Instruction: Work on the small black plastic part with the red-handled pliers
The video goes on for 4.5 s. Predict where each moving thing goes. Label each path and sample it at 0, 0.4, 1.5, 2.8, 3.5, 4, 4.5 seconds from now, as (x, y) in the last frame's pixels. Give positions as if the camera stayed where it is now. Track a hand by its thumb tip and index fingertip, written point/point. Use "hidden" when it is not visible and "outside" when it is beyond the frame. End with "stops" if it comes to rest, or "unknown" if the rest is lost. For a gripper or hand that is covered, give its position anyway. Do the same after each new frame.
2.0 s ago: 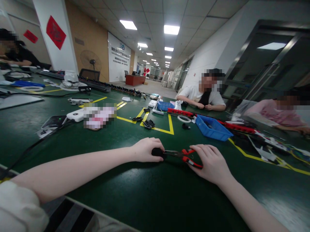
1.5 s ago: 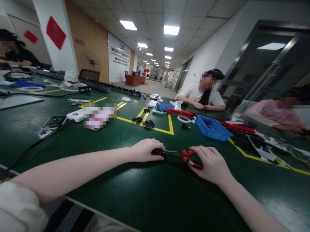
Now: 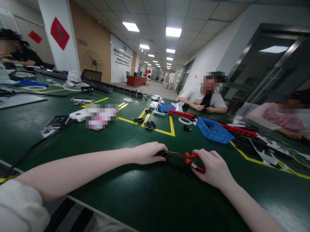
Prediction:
left hand: (164, 160)/(166, 154) (166, 162)/(165, 153) (167, 165)/(163, 156) (167, 169)/(157, 158) (166, 169)/(158, 158) (167, 168)/(158, 158) (167, 167)/(158, 158)

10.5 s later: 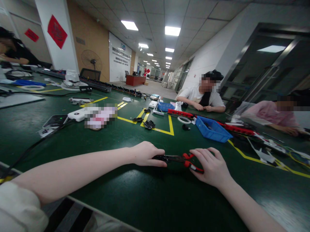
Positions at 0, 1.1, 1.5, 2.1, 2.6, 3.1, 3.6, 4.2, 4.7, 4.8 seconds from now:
left hand: (166, 166)/(159, 158) (166, 166)/(168, 156) (166, 164)/(173, 152) (166, 163)/(170, 154) (165, 163)/(167, 156) (164, 166)/(167, 157) (164, 164)/(163, 155) (165, 162)/(166, 155) stops
right hand: (192, 163)/(190, 151) (192, 162)/(189, 149) (192, 164)/(190, 153) (193, 163)/(191, 151) (195, 159)/(192, 147) (197, 158)/(192, 147) (190, 163)/(191, 152) (189, 164)/(190, 153) (191, 164)/(192, 154) (192, 163)/(192, 154)

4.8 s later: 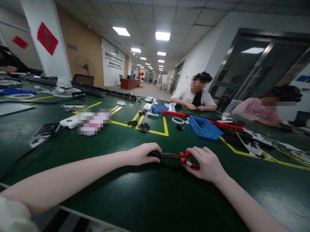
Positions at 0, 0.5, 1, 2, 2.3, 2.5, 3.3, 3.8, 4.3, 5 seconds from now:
left hand: (159, 161)/(162, 155) (157, 163)/(165, 157) (157, 165)/(161, 159) (159, 164)/(163, 159) (158, 164)/(162, 160) (159, 165)/(162, 160) (159, 163)/(169, 151) (159, 162)/(169, 150) (159, 163)/(168, 151) (159, 164)/(160, 157)

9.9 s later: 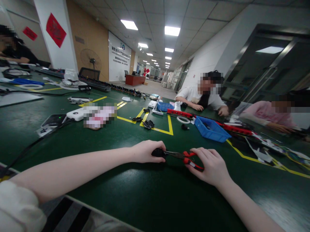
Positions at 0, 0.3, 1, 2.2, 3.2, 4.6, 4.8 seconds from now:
left hand: (163, 162)/(164, 152) (162, 160)/(164, 151) (161, 160)/(163, 152) (160, 159)/(165, 154) (163, 167)/(162, 158) stops
right hand: (188, 163)/(191, 151) (188, 163)/(191, 152) (187, 164)/(190, 155) (189, 161)/(187, 148) (186, 162)/(185, 149) (184, 168)/(182, 155) (185, 167)/(183, 155)

